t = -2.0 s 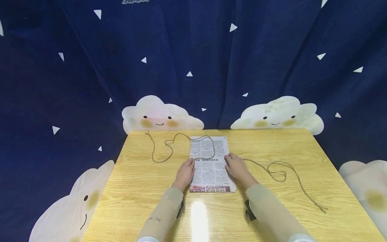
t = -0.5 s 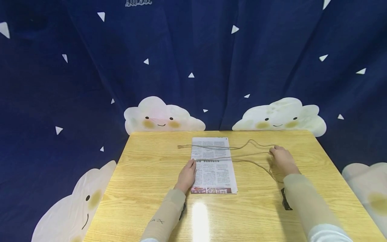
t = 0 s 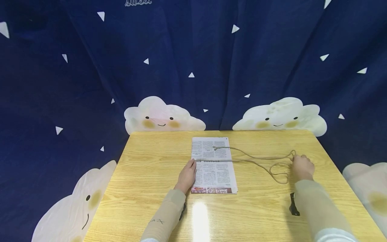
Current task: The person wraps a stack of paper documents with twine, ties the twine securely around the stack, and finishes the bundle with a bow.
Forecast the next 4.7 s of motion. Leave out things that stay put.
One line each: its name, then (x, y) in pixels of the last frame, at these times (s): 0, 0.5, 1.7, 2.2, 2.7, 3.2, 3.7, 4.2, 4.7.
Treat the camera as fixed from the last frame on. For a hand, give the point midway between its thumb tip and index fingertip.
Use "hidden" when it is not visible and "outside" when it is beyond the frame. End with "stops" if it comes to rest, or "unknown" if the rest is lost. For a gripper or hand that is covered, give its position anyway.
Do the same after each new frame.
long brown twine: (240, 158) (247, 160) (247, 161) (248, 161) (247, 161) (248, 161) (248, 161) (237, 162) (231, 162)

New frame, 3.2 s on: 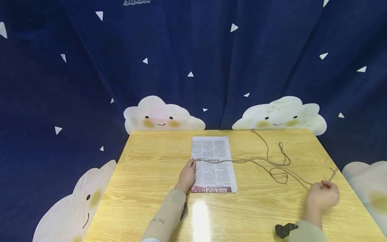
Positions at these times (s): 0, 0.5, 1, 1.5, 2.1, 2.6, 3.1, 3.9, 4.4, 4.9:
long brown twine: (248, 161) (247, 160) (236, 161) (230, 161) (221, 162) (217, 164) (221, 163) (222, 162) (219, 164) (218, 165)
left hand: (197, 164) (197, 164) (197, 163) (197, 163) (197, 163) (197, 163) (198, 163) (209, 170) (192, 172) (171, 172)
right hand: (323, 183) (290, 145) (241, 141) (232, 148) (224, 158) (216, 162) (235, 149) (256, 159) stops

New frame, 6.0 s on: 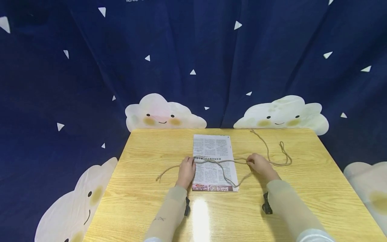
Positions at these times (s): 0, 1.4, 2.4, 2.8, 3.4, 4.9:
left hand: (197, 160) (179, 160) (186, 160) (178, 160) (181, 158) (182, 160)

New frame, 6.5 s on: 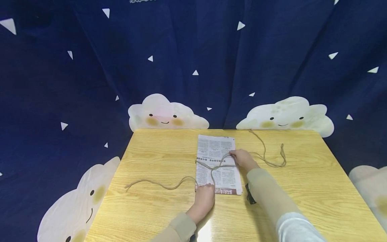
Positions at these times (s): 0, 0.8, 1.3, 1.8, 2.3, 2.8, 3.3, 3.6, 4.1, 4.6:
long brown twine: (213, 169) (214, 165) (214, 161) (213, 161) (213, 162) (215, 165) stops
left hand: (213, 191) (206, 185) (200, 174) (197, 163) (196, 163) (194, 165) (192, 166) stops
right hand: (232, 154) (235, 160) (238, 170) (234, 183) (232, 184) (237, 168) (245, 161) (246, 164) (249, 165) (251, 168)

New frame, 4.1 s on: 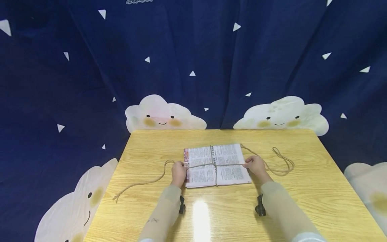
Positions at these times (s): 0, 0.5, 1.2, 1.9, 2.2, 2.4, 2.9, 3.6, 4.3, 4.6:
left hand: (188, 166) (189, 166) (189, 162) (190, 161) (189, 159) (190, 162) (190, 163) (189, 158) (191, 170) (194, 171)
right hand: (247, 164) (248, 168) (249, 169) (249, 167) (249, 167) (250, 167) (253, 165) (254, 159) (251, 168) (251, 170)

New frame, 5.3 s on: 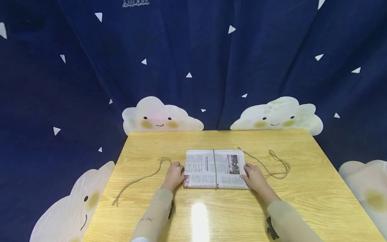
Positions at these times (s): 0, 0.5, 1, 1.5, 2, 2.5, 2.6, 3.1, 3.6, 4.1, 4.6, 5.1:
left hand: (184, 169) (179, 158) (189, 148) (219, 154) (221, 171) (199, 162) (192, 163) (189, 167) (191, 170) stops
right hand: (244, 170) (244, 170) (244, 170) (244, 170) (244, 170) (244, 170) (244, 170) (244, 170) (244, 170) (241, 167) (223, 172) (238, 165)

